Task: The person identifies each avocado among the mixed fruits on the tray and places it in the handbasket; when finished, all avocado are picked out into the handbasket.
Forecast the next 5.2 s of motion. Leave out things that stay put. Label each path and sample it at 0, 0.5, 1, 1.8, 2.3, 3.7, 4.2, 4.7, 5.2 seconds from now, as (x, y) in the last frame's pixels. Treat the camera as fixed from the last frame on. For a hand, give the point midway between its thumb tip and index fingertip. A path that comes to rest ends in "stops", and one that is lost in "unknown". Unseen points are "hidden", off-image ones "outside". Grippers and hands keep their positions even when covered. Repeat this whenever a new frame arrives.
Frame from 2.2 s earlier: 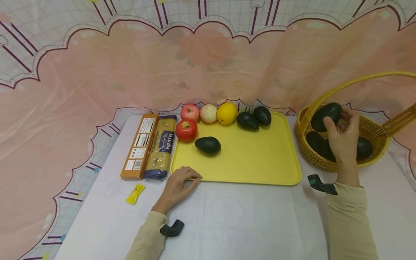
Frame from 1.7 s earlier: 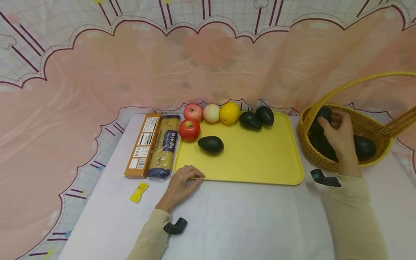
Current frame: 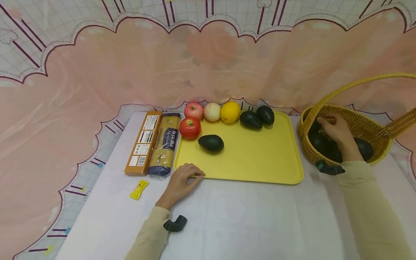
dark green avocado: (211, 143) (211, 143) (211, 143) (211, 143) (211, 143) (215, 143) (224, 141) (234, 139) (252, 134)
right hand: (318, 116) (320, 117) (307, 123) (254, 136) (233, 141) (207, 143) (217, 141) (227, 139) (244, 133)

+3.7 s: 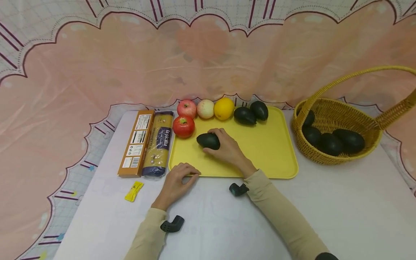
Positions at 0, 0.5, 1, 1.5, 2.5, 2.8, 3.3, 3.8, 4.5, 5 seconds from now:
dark green avocado: (209, 141) (218, 139) (229, 137) (247, 131) (273, 126) (282, 126) (297, 123) (312, 122) (330, 118) (331, 119)
right hand: (202, 141) (212, 139) (221, 136) (239, 130) (266, 126) (274, 125) (291, 120) (307, 117) (325, 114) (323, 117)

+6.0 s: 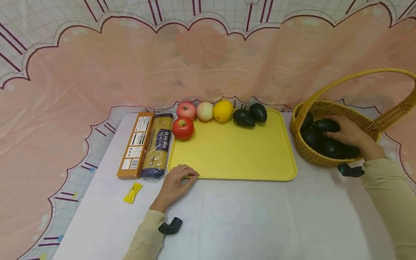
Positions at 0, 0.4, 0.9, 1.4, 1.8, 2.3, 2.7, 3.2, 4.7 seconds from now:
right hand: (320, 125) (318, 124) (317, 118) (308, 112) (307, 110) (274, 112) (262, 110) (258, 107) (258, 112)

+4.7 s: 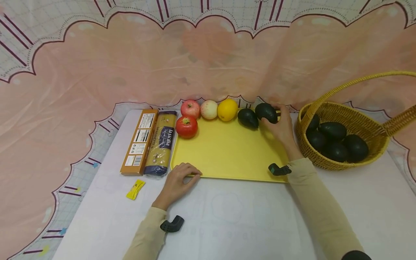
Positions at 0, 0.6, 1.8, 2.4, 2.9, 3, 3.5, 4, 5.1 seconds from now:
dark green avocado: (266, 113) (265, 116) (282, 123) (309, 131) (327, 134) (331, 134) (342, 129) (347, 124) (342, 113)
right hand: (263, 112) (263, 119) (281, 126) (307, 130) (327, 131) (330, 131) (342, 126) (348, 122) (340, 107)

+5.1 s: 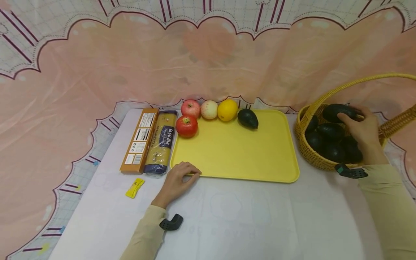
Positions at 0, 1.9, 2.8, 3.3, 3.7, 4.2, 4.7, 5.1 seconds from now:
dark green avocado: (341, 114) (331, 119) stops
right hand: (338, 108) (330, 115) (340, 116) (334, 115) (325, 121) (308, 129) (285, 130) (275, 130)

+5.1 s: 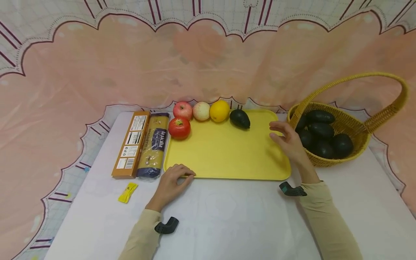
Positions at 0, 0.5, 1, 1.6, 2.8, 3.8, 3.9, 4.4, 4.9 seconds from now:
dark green avocado: (240, 119) (240, 119) (240, 119) (240, 119) (240, 119) (249, 122) (251, 122) (264, 125) (277, 125)
right hand: (266, 129) (257, 128) (251, 127) (247, 122) (237, 118) (246, 121) (249, 121) (262, 124) (275, 125)

